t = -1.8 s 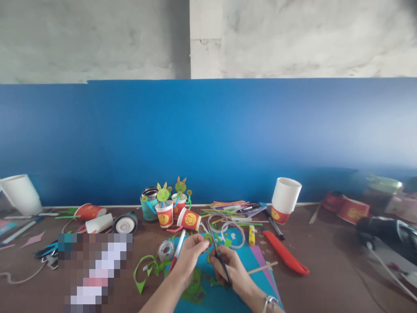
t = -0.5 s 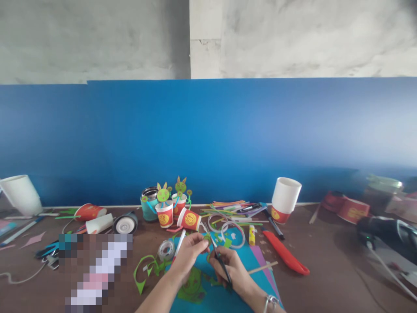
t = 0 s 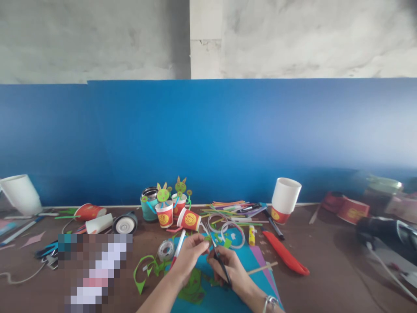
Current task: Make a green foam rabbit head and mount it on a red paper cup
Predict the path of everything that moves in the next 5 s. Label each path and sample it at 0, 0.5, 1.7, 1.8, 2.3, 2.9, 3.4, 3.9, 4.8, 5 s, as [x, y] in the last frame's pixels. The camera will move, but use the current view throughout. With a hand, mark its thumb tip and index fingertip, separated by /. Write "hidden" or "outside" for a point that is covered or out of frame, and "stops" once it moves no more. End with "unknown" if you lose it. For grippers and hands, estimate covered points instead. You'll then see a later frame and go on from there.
small green foam ear piece: [207, 240] [206, 238] [206, 240] [206, 240] [206, 240] [206, 240] [206, 240] [206, 246] [195, 239] [195, 239]
left hand: [211, 243]/[207, 248] [209, 240]/[205, 247] [210, 242]/[207, 248] [210, 242]/[207, 248] [210, 242]/[207, 249] [210, 242]/[205, 249] [209, 242]/[205, 248] [207, 244]/[205, 253] [189, 290]/[201, 268] [191, 291]/[195, 275]
right hand: [206, 259]/[210, 263] [206, 260]/[210, 262] [207, 260]/[209, 262] [206, 259]/[210, 262] [206, 260]/[210, 262] [207, 260]/[210, 263] [206, 261]/[209, 264] [209, 253]/[212, 258] [211, 249]/[214, 255] [211, 251]/[214, 254]

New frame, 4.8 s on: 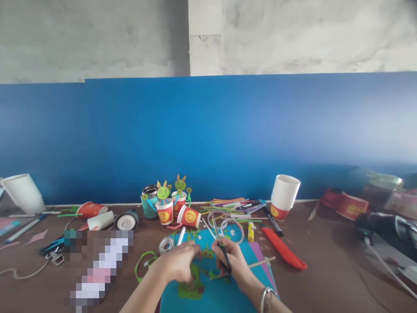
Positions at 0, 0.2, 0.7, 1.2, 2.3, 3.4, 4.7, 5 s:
black-handled scissors: [220, 244] [220, 245] [216, 251] [216, 252] [216, 252] [214, 265] [216, 249] [216, 248]
green foam sheet with rabbit face drawing: [191, 283] [190, 280] [196, 230] [199, 234] [202, 242] [196, 269] stops
small green foam ear piece: hidden hidden hidden hidden hidden [198, 230] [206, 232] [208, 233]
left hand: [189, 284]/[201, 263] [190, 285]/[194, 270] [201, 223]/[201, 224] [204, 228]/[201, 223] [207, 235]/[207, 233] [202, 232]/[200, 234] [208, 229]/[203, 236] [208, 231]/[206, 237]
right hand: [210, 245]/[213, 251] [210, 247]/[213, 250] [206, 255]/[206, 257] [205, 256]/[208, 260] [204, 257]/[208, 261] [204, 269]/[206, 272] [206, 253]/[207, 252] [206, 254]/[207, 253]

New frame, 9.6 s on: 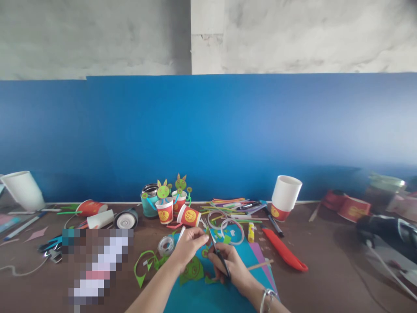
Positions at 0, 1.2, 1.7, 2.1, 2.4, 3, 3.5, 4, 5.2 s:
black-handled scissors: [216, 250] [221, 245] [224, 241] [216, 249] stops
small green foam ear piece: [207, 234] [210, 247] [213, 237] [207, 231] [207, 231] [206, 231] [207, 232] stops
left hand: [210, 236]/[205, 243] [210, 247]/[209, 249] [213, 238]/[211, 243] [207, 232]/[206, 237] [208, 233]/[207, 238] [209, 234]/[207, 239] [208, 234]/[207, 239] [208, 232]/[209, 237] [208, 236]/[208, 242]
right hand: [206, 256]/[209, 260] [210, 247]/[214, 250] [214, 242]/[218, 246] [206, 253]/[207, 255] [206, 253]/[207, 255] [207, 255]/[209, 258] stops

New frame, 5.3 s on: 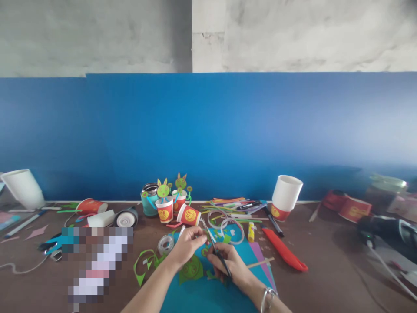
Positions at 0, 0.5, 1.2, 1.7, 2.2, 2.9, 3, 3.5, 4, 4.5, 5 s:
black-handled scissors: [216, 250] [215, 252] [215, 255] [218, 248] [219, 244] [216, 248] [217, 249] [220, 243] [220, 244] [223, 241] [220, 242]
green foam sheet with rabbit face drawing: [192, 268] [192, 268] [192, 268] [192, 268] [192, 268] [192, 268] [192, 268] [192, 268] [193, 265] [211, 245] [206, 228]
small green foam ear piece: [205, 234] [204, 237] [205, 242] [208, 250] [210, 241] [206, 232] [206, 233] hidden hidden hidden hidden
left hand: [208, 236]/[207, 242] [207, 239]/[206, 244] [206, 243]/[204, 247] [206, 257]/[206, 260] [208, 240]/[208, 242] [207, 234]/[204, 238] [206, 233]/[205, 237] [200, 249]/[202, 244] [186, 269]/[192, 251] [208, 237]/[205, 228] [205, 227]/[203, 231]
right hand: [206, 254]/[209, 259] [205, 256]/[208, 261] [205, 260]/[210, 265] [207, 254]/[209, 257] [209, 249]/[213, 249] [206, 254]/[210, 255] [206, 253]/[211, 255] [211, 245]/[214, 250] [210, 244]/[213, 251] [214, 242]/[218, 247] [210, 246]/[213, 244]

